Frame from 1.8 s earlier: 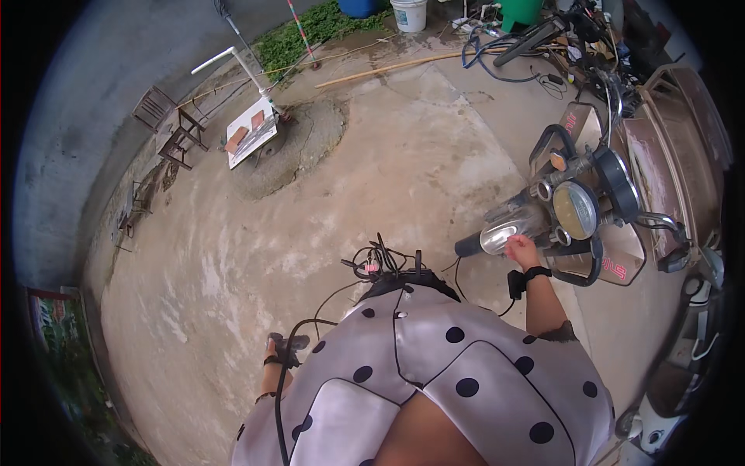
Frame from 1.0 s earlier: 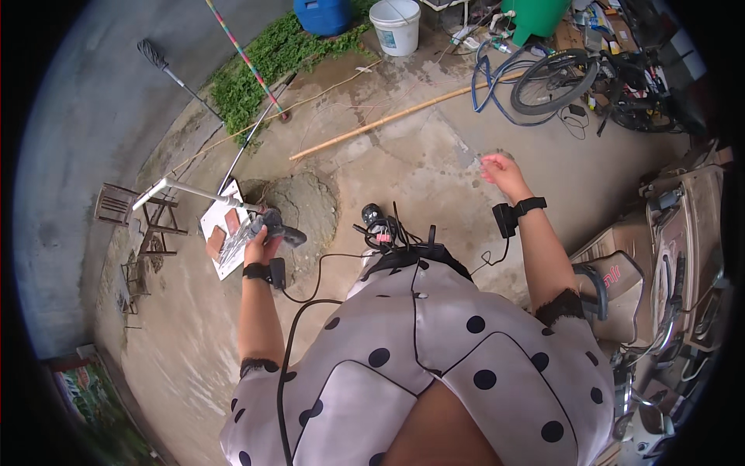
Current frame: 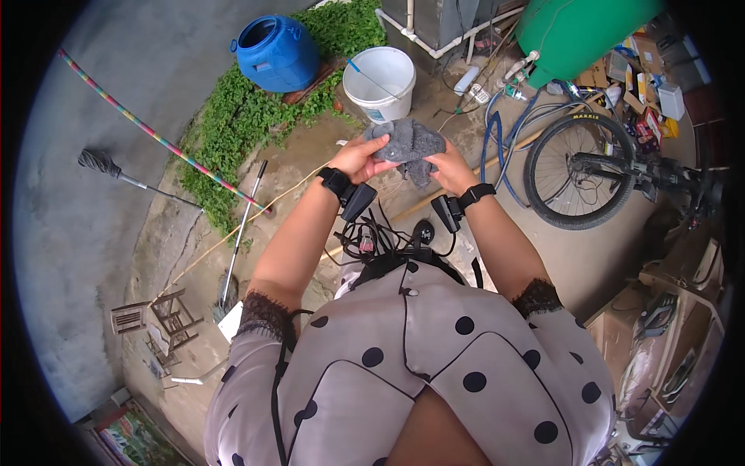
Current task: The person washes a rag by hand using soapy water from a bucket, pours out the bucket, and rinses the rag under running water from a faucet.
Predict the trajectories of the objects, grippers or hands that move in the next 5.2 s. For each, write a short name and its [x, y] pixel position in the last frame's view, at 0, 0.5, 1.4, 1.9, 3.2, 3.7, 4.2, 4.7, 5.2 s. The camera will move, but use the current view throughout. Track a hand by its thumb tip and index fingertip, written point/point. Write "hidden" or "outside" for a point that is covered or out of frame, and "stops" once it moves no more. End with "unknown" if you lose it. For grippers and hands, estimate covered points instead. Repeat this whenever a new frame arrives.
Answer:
gray rag: [406, 144] [378, 38] [372, 38] [369, 31] [364, 27] [367, 24] [364, 28] [366, 22] [360, 20]
left hand: [387, 135]/[397, 133] [369, 28]/[385, 38] [365, 32]/[364, 29] [361, 22]/[368, 28] [365, 16]/[373, 19] outside/[370, 7] [356, 18]/[348, 21] [354, 14]/[360, 22] [358, 13]/[365, 16]
right hand: [421, 155]/[422, 136] [377, 35]/[372, 21] [378, 27]/[378, 38] [365, 26]/[368, 29] [370, 11]/[375, 18] [390, 23]/[394, 30] [366, 16]/[370, 21] [382, 11]/[380, 15] [361, 6]/[367, 15]

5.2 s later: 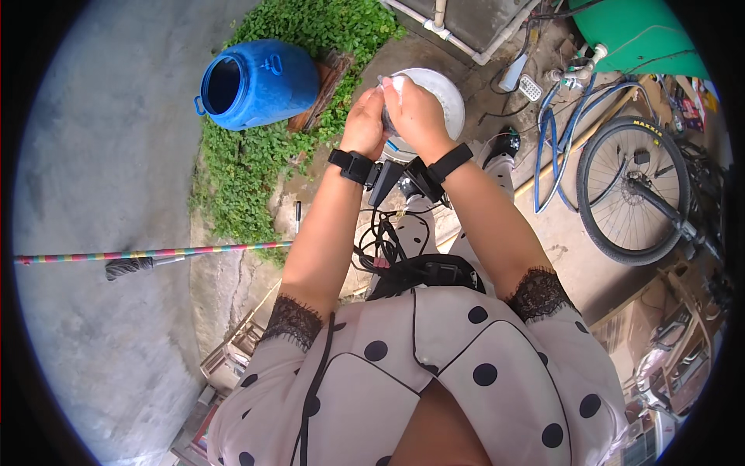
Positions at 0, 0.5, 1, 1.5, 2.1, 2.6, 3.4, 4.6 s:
gray rag: [388, 111] [396, 106] [376, 95] [404, 114] [382, 101] [393, 100] [408, 92] [406, 94]
left hand: [378, 89]/[392, 94] [356, 85]/[382, 86] [367, 89]/[379, 87] [386, 97]/[398, 95] [351, 97]/[365, 90] [332, 100]/[343, 94] [372, 102]/[382, 109] [384, 91]/[402, 94]
right hand: [382, 85]/[395, 93] [411, 76]/[416, 80] [365, 105]/[375, 99] [405, 78]/[413, 81] [415, 86]/[430, 73] [438, 81]/[427, 85] [425, 84]/[417, 72] [405, 100]/[417, 59]

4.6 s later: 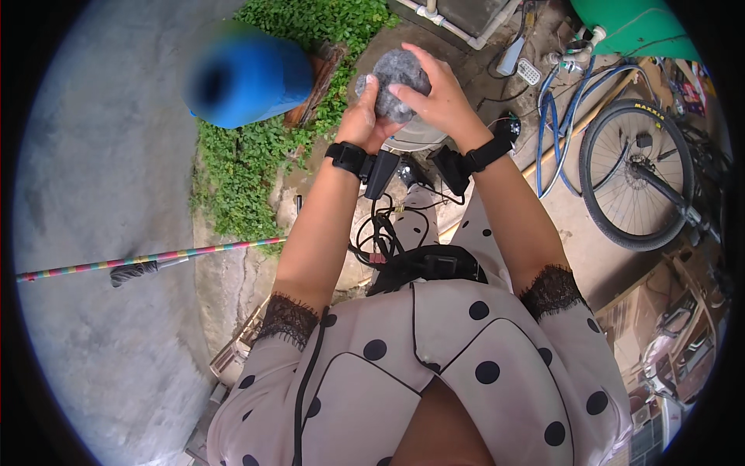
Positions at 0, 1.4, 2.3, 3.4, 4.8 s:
gray rag: [398, 83] [391, 92] [390, 74] [383, 84] [387, 91]
left hand: [376, 80]/[395, 83] [369, 71]/[394, 71] [373, 81]/[375, 76] [325, 85]/[328, 84] [363, 79]/[378, 72]
right hand: [397, 88]/[408, 46] [378, 99]/[378, 81] [390, 85]/[391, 79] [438, 70]/[428, 76] [410, 100]/[416, 91]

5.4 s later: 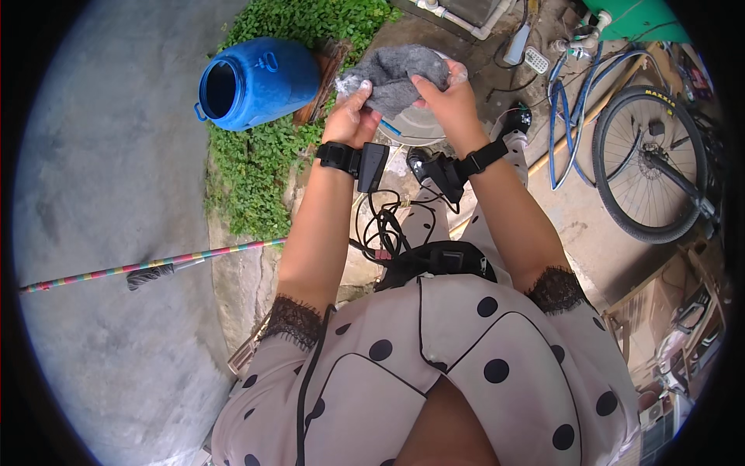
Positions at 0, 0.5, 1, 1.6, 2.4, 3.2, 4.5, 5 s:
gray rag: [396, 78] [399, 74] [391, 77] [379, 68] [385, 63] [385, 77] [385, 77] [369, 76]
left hand: [369, 83]/[373, 72] [360, 78]/[370, 66] [372, 80]/[380, 72] [356, 74]/[372, 62] [353, 71]/[376, 60] [340, 88]/[373, 73] [377, 95]/[374, 71] [377, 98]/[377, 71]
right hand: [417, 76]/[427, 68] [434, 75]/[450, 66] [416, 76]/[419, 56] [401, 104]/[391, 79] [402, 101]/[395, 69] [407, 61]/[412, 75] [440, 87]/[448, 54] [400, 113]/[375, 90]

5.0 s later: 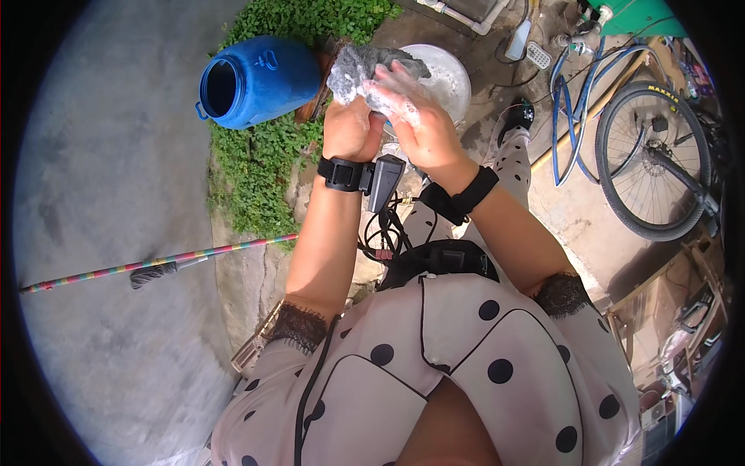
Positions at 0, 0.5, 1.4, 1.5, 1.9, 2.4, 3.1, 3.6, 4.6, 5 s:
gray rag: [367, 72] [378, 78] [396, 69] [391, 71] [397, 80] [386, 76] [380, 82] [393, 81] [399, 75] [401, 71]
left hand: [376, 94]/[375, 68] [389, 100]/[383, 70] [382, 78]/[399, 71] [373, 75]/[389, 66] [376, 81]/[398, 74] [390, 99]/[392, 72] [362, 82]/[380, 73] [360, 84]/[367, 67] [378, 88]/[381, 74] [386, 96]/[386, 70]
right hand: [398, 110]/[372, 87] [421, 84]/[409, 57] [419, 71]/[414, 44] [406, 88]/[390, 60] [427, 79]/[414, 43] [418, 79]/[390, 40] [416, 117]/[379, 86] [420, 95]/[431, 64] [430, 75]/[430, 46] [415, 72]/[422, 45]

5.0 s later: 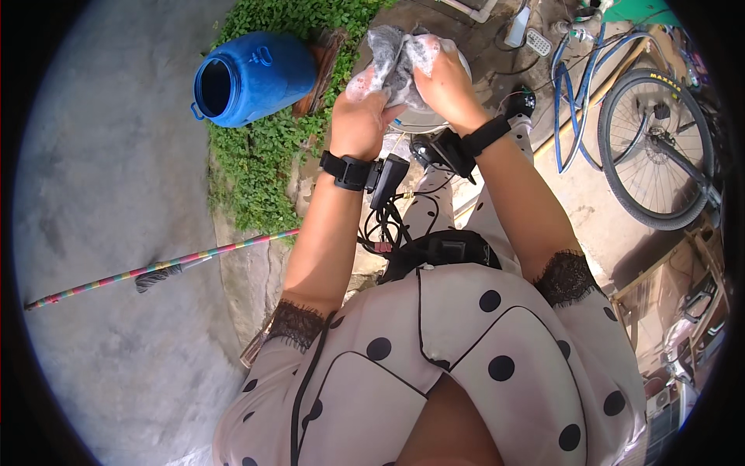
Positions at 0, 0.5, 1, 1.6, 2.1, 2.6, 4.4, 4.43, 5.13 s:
gray rag: [396, 65] [409, 73] [382, 97] [395, 76] [380, 67] [359, 74] [382, 66] [381, 68] outside
left hand: [381, 93]/[380, 65] [396, 104]/[399, 76] [339, 70]/[383, 66] [374, 96]/[373, 66] [360, 74]/[349, 48] [384, 89]/[376, 60] [374, 69]/[374, 32] [375, 75]/[374, 32] outside
right hand: [410, 65]/[416, 37] [422, 68]/[426, 50] [396, 117]/[389, 103] [416, 64]/[412, 58] [399, 54]/[391, 30] [383, 126]/[372, 41] [390, 82]/[391, 58] [391, 84]/[392, 52] unknown

